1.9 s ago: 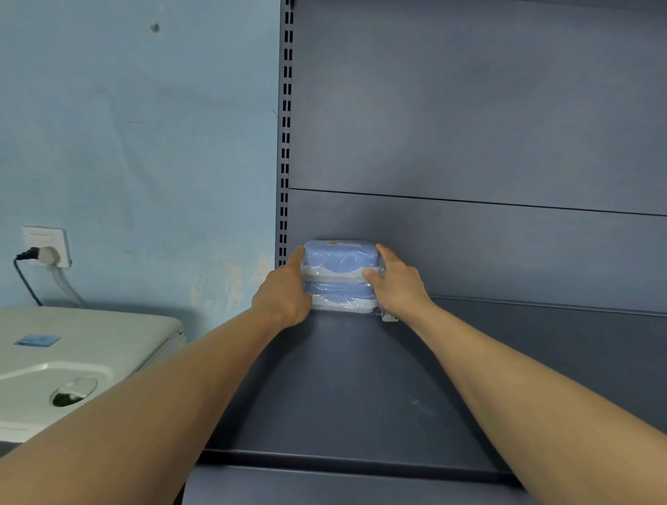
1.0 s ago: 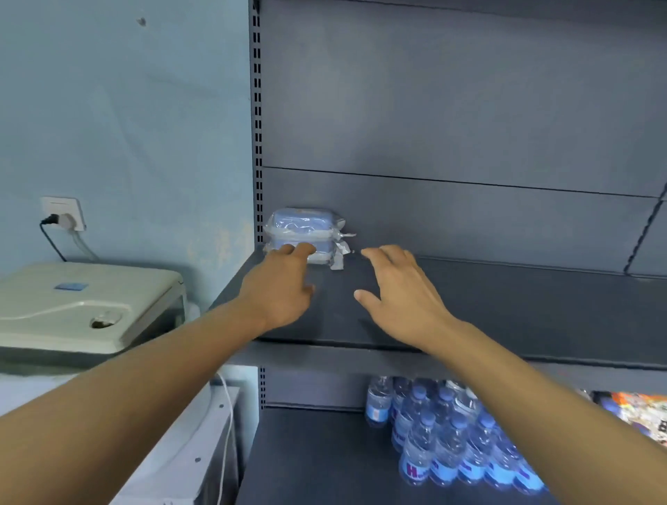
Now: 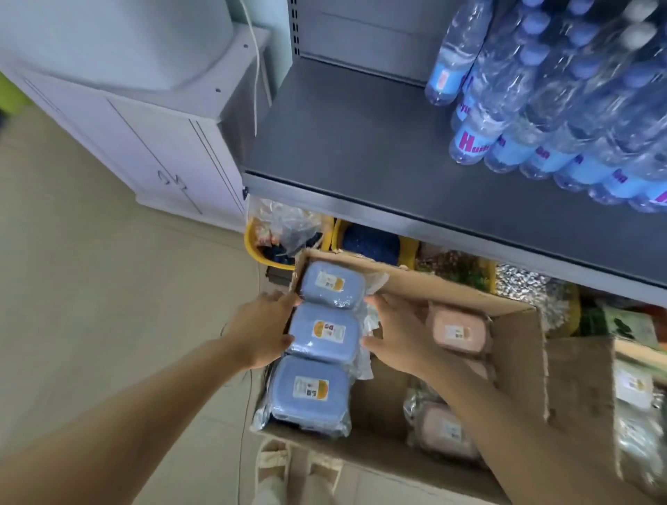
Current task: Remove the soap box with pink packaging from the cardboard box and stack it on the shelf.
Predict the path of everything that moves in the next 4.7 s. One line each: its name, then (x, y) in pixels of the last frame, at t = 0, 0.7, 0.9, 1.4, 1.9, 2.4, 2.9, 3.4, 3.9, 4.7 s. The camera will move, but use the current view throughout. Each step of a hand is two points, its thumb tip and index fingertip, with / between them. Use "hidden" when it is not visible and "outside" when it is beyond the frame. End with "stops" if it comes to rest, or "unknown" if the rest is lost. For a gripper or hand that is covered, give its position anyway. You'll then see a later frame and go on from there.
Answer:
blue soap box in plastic wrap: (325, 333) (355, 320) (388, 335) (409, 330) hidden hidden hidden hidden hidden hidden
blue soap box in plastic wrap: (310, 393) (310, 393) (314, 402) (302, 376) hidden hidden hidden hidden hidden hidden
left hand: (295, 330)/(302, 291) (298, 382)/(306, 342) (303, 421)/(330, 359) (288, 383)/(307, 309) (129, 105)/outside unknown
right hand: (360, 332)/(362, 291) (359, 335)/(377, 297) (385, 347)/(411, 313) (403, 346)/(440, 300) unknown

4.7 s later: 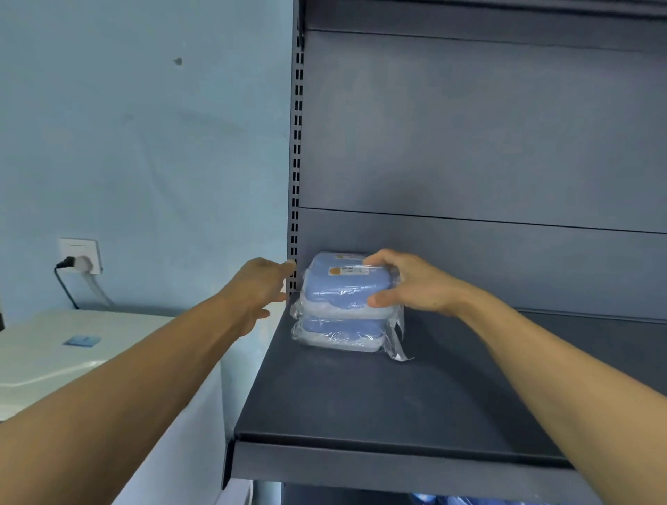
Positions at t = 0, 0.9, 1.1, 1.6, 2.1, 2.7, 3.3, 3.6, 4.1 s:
blue soap box in plastic wrap: (344, 332) (347, 328) (347, 329) (374, 368) hidden hidden hidden hidden hidden
left hand: (296, 259)/(290, 271) (327, 307)/(313, 279) (330, 310)/(313, 279) (420, 443)/(409, 383) outside outside outside outside outside
right hand: (364, 304)/(360, 268) (364, 322)/(375, 268) (363, 322)/(384, 263) (500, 493)/(493, 414) outside outside outside outside outside

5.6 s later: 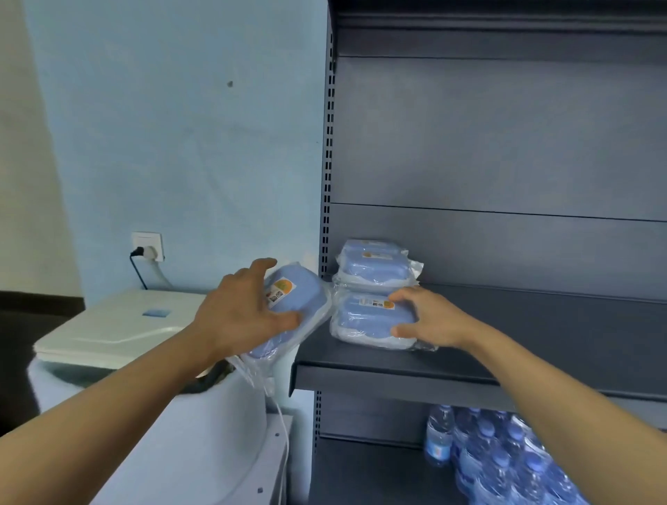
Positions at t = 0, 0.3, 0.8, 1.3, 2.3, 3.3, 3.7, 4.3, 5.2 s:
blue soap box in plastic wrap: (373, 318) (389, 323) (389, 323) (389, 323) (380, 326) (393, 332) stops
blue soap box in plastic wrap: (289, 307) (327, 285) (435, 279) (385, 269) (377, 289) (371, 289) stops
left hand: (305, 315)/(277, 259) (352, 288)/(317, 232) (415, 238)/(385, 208) (352, 246)/(344, 268) (359, 310)/(342, 293) (412, 423)/(404, 381) outside outside outside
right hand: (389, 330)/(386, 300) (393, 272)/(390, 270) (445, 238)/(426, 239) (395, 292)/(403, 246) (395, 324)/(402, 263) (495, 463)/(486, 411) outside outside outside

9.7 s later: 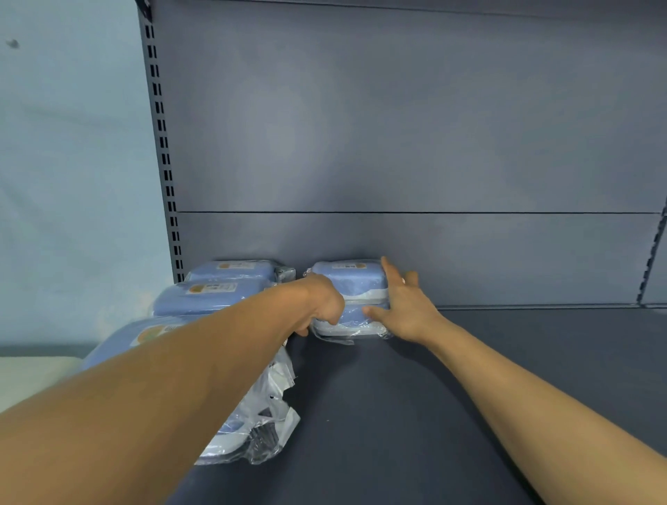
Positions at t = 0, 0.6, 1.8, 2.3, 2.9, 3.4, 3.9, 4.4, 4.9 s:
blue soap box in plastic wrap: outside outside outside outside outside outside outside hidden (465, 477)
left hand: (330, 318)/(319, 301) (329, 305)/(316, 269) outside outside outside outside outside unknown
right hand: (364, 306)/(383, 254) (389, 299)/(407, 248) outside outside outside outside outside unknown

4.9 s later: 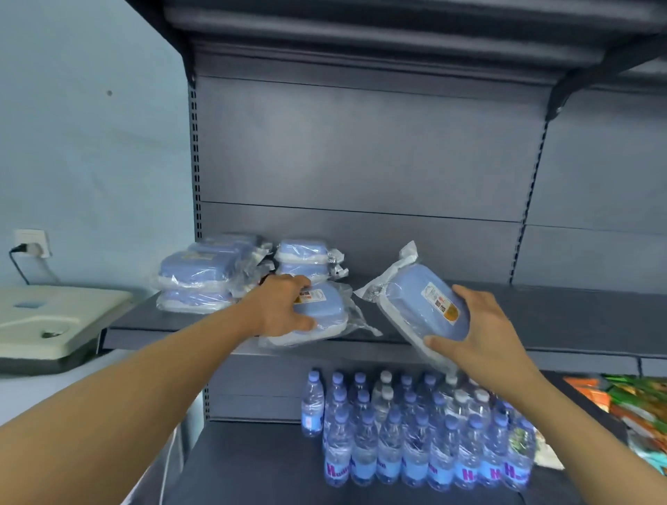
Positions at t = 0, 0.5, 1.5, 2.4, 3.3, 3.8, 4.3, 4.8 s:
blue soap box in plastic wrap: (425, 306) (398, 297) (324, 237) (301, 272) (300, 259) (302, 257) (296, 265) hidden
blue soap box in plastic wrap: (314, 310) (317, 307) (303, 303) (303, 303) (301, 285) stops
left hand: (317, 324)/(309, 284) (314, 310)/(323, 286) (330, 274)/(321, 251) (283, 292)/(281, 252) (279, 282)/(280, 253) (279, 281)/(279, 244) (290, 317)/(290, 286) outside
right hand: (423, 338)/(451, 282) (412, 330)/(421, 277) (321, 234)/(346, 238) (315, 269)/(322, 235) (320, 285)/(323, 248) (318, 285)/(331, 244) (333, 330)/(342, 298) outside

